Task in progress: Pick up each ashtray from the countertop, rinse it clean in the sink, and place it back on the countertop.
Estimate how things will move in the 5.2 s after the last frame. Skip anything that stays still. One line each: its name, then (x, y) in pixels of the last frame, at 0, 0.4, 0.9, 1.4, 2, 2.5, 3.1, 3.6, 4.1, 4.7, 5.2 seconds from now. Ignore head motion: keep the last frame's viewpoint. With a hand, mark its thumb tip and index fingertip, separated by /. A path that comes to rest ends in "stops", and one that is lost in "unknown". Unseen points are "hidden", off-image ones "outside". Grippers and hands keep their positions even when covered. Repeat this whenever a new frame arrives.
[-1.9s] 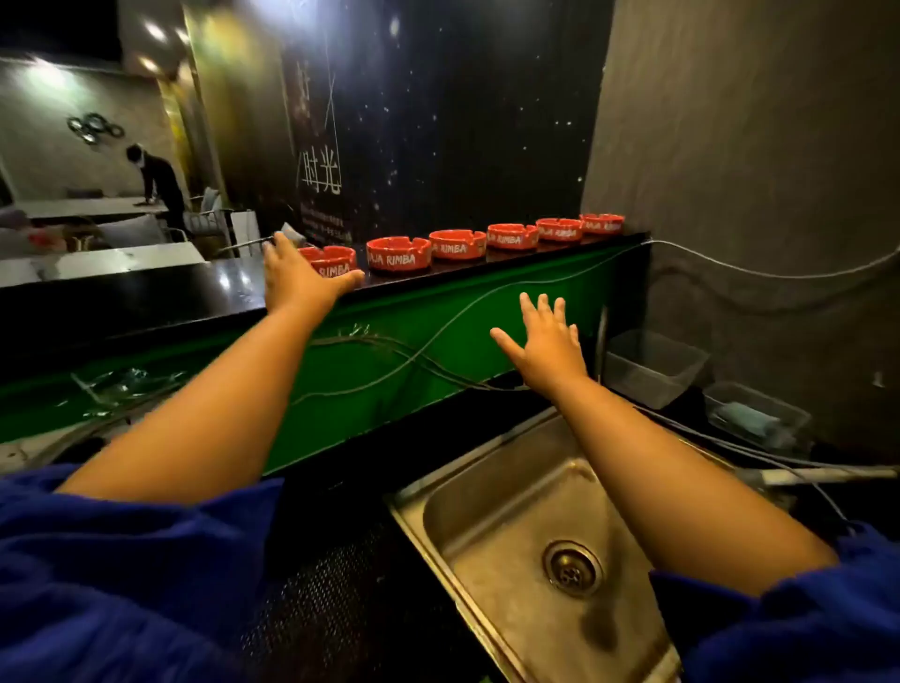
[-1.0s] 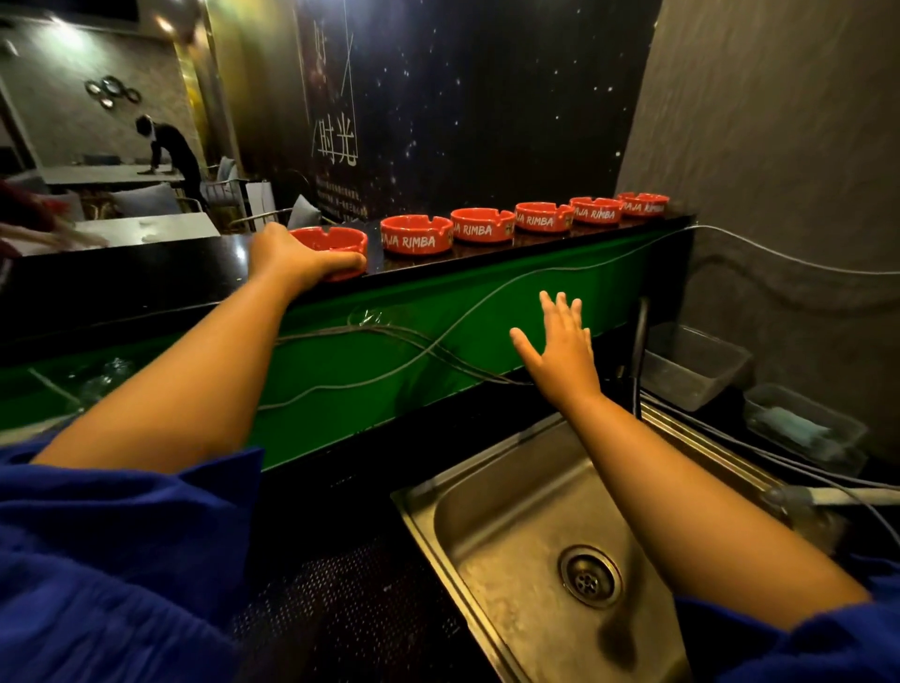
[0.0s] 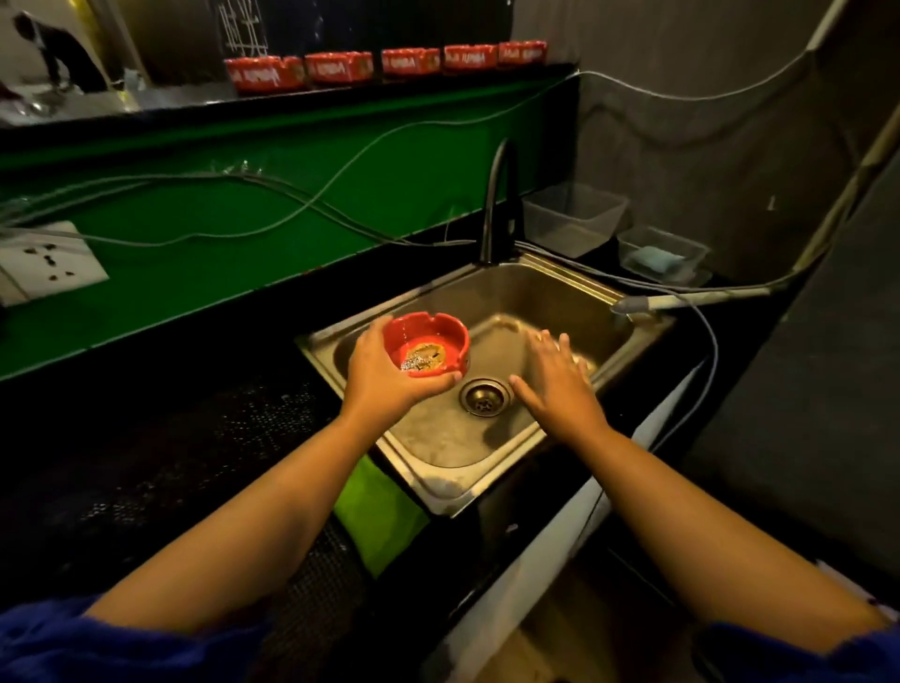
red round ashtray: (426, 346) (470, 350) (436, 334) (441, 319) (455, 323) (466, 346) (493, 339) (488, 321) (487, 327) (489, 313) (475, 322)
left hand: (465, 377)/(410, 325) (510, 368)/(435, 329) (472, 349)/(404, 316) (476, 326)/(406, 312) (489, 324)/(421, 318) (500, 351)/(437, 334) (496, 323)/(467, 325) (468, 322)/(462, 314) (457, 318)/(462, 326) (459, 298)/(467, 306) (439, 315)/(455, 314)
right hand: (511, 376)/(532, 326) (553, 338)/(560, 300) (529, 300)/(535, 273) (511, 237)/(510, 228) (494, 237)/(484, 237) (495, 282)/(489, 282) (504, 323)/(492, 331) (507, 346)/(485, 303) (502, 337)/(482, 321) (502, 336)/(484, 301) (490, 337)/(469, 316)

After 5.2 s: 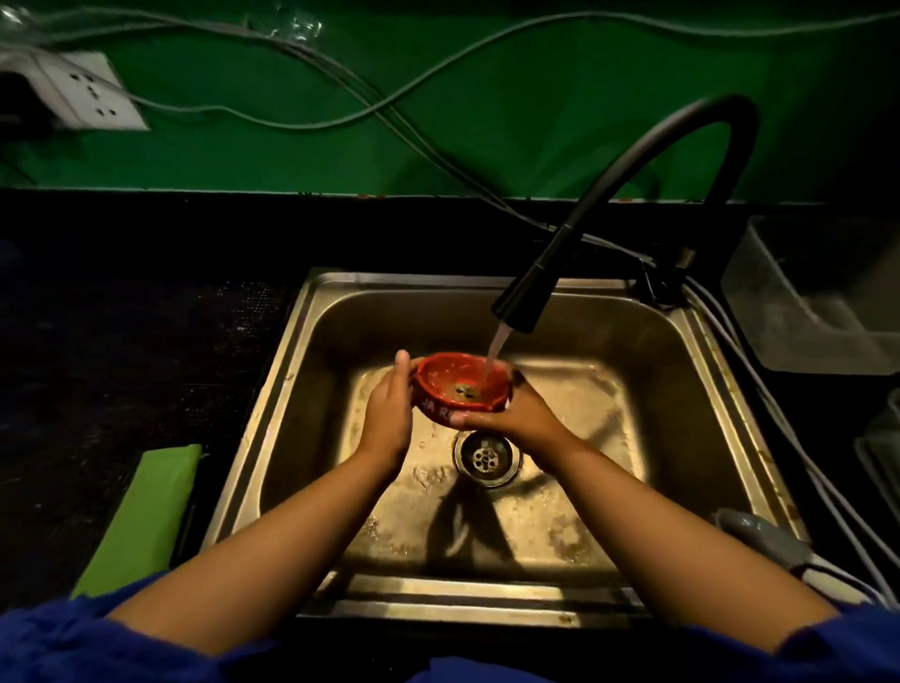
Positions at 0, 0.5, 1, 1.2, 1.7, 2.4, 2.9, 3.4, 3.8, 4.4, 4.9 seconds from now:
red round ashtray: (461, 386) (489, 381) (479, 397) (466, 369) (501, 387) (475, 358) (473, 389) (476, 359) (475, 394) (480, 399) (480, 382)
left hand: (402, 352)/(437, 360) (428, 357)/(461, 364) (410, 362)/(445, 370) (396, 333)/(433, 334) (438, 361)/(484, 370) (410, 338)/(449, 339) (398, 371)/(438, 369) (409, 341)/(465, 343) (465, 387)/(453, 365) (441, 377)/(461, 397) (437, 366)/(453, 383)
right hand: (452, 423)/(468, 370) (475, 432)/(504, 342) (474, 426)/(479, 387) (450, 423)/(486, 345) (493, 419)/(507, 376) (466, 404)/(497, 324) (486, 404)/(482, 395) (471, 407)/(502, 327) (483, 404)/(481, 395) (507, 360)/(483, 362) (475, 438)/(489, 345)

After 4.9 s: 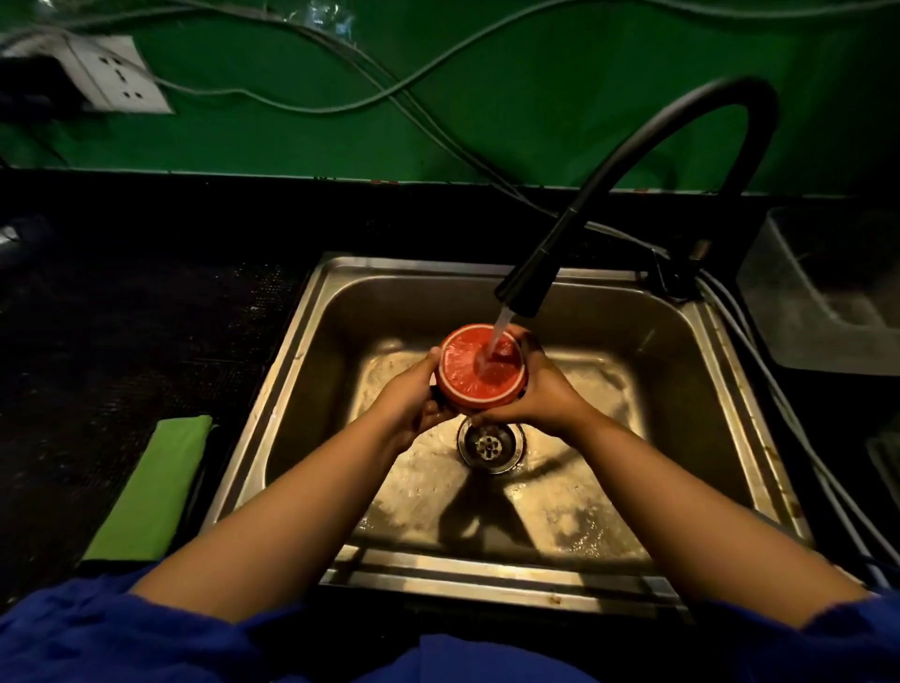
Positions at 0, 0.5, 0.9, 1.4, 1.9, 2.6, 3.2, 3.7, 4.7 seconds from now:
red round ashtray: (482, 366) (484, 355) (496, 371) (481, 360) (477, 401) (427, 429) (134, 377) (111, 374) (124, 279)
left hand: (441, 349)/(456, 366) (424, 336)/(458, 330) (428, 350)/(470, 343) (414, 341)/(457, 339) (440, 378)/(452, 374) (447, 502)/(400, 382) (128, 410)/(81, 353) (102, 403)/(38, 341) (105, 304)/(56, 238)
right hand: (474, 421)/(493, 331) (474, 403)/(496, 332) (485, 422)/(510, 343) (476, 406)/(497, 328) (492, 378)/(471, 394) (449, 363)/(422, 422) (215, 334)/(236, 301) (179, 345)/(199, 306) (177, 333)/(195, 309)

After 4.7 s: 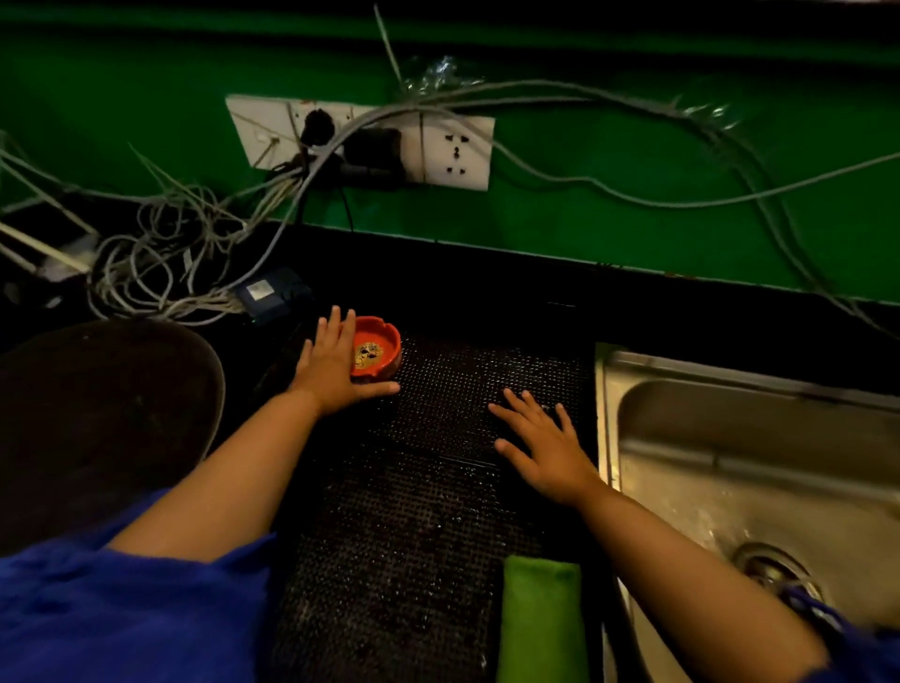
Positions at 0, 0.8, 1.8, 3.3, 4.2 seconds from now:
left hand: (397, 388)/(348, 308) outside outside outside (863, 519)/(861, 531)
right hand: (493, 437)/(488, 402) outside outside outside outside

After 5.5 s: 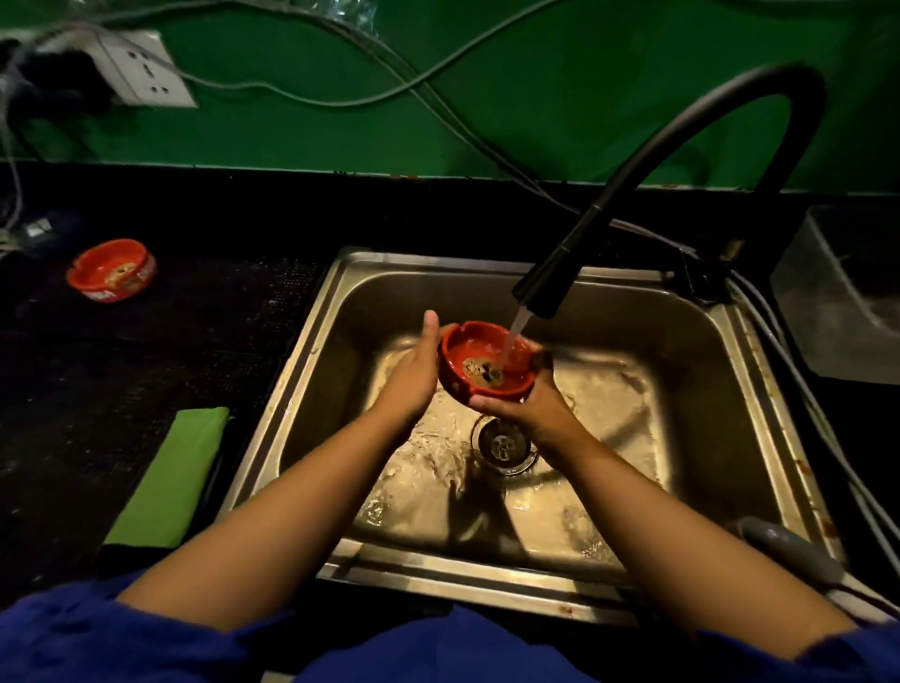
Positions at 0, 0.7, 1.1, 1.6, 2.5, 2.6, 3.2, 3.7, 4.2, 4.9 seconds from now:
red round ashtray: (488, 363) (502, 370) (496, 341) (510, 366) (499, 370) (489, 368) (509, 349) (488, 375) (488, 371) (506, 376)
left hand: (429, 314)/(461, 322) (438, 321)/(472, 344) (424, 313)/(478, 331) (453, 338)/(489, 349) (430, 329)/(464, 359) (415, 325)/(455, 347) (443, 321)/(489, 335) (454, 340)/(475, 356) (455, 340)/(458, 359) (453, 340)/(476, 356)
right hand: (467, 413)/(508, 348) (501, 396)/(502, 365) (481, 395)/(506, 318) (518, 388)/(512, 363) (500, 378)/(507, 369) (492, 385)/(490, 363) (494, 374)/(513, 331) (508, 332)/(488, 344) (484, 427)/(503, 335) (493, 414)/(501, 358)

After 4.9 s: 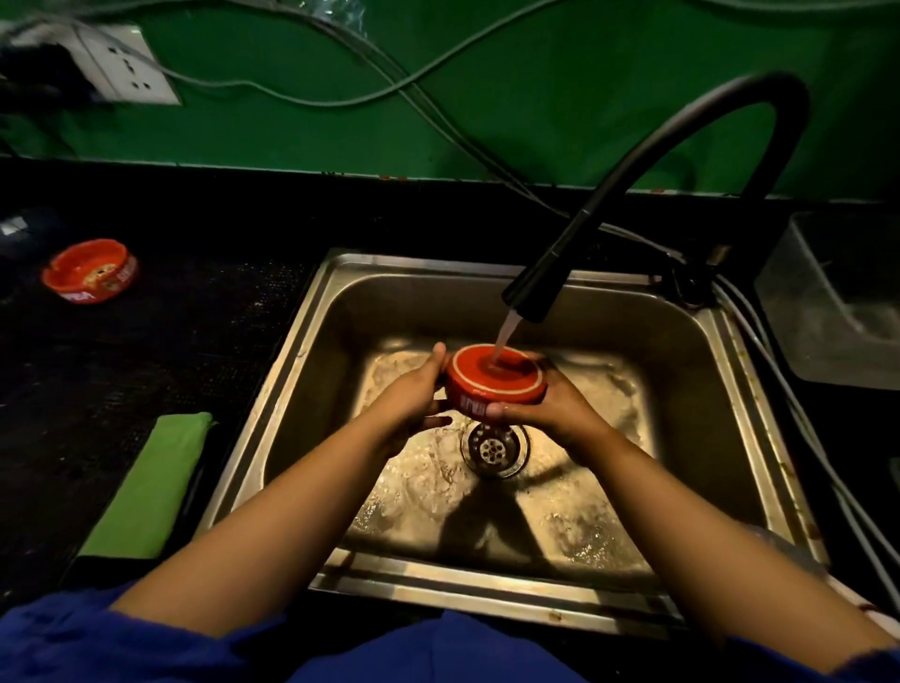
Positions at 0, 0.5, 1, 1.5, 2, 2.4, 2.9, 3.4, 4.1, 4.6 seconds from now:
red round ashtray: (495, 380) (509, 346) (483, 381) (515, 342) (471, 369) (527, 347) (488, 399) (452, 406) (266, 334) (179, 313)
left hand: (442, 344)/(465, 360) (444, 310)/(487, 322) (411, 335)/(448, 360) (447, 314)/(494, 319) (389, 334)/(437, 353) (465, 318)/(511, 322) (452, 362)/(473, 364) (417, 387)/(428, 403) (167, 354)/(161, 329) (107, 382)/(115, 343)
right hand: (482, 419)/(491, 361) (482, 390)/(522, 322) (479, 413)/(481, 365) (496, 389)/(528, 311) (464, 410)/(486, 339) (510, 366)/(523, 331) (515, 356)/(480, 373) (445, 467)/(479, 368) (238, 389)/(297, 304) (139, 352)/(217, 283)

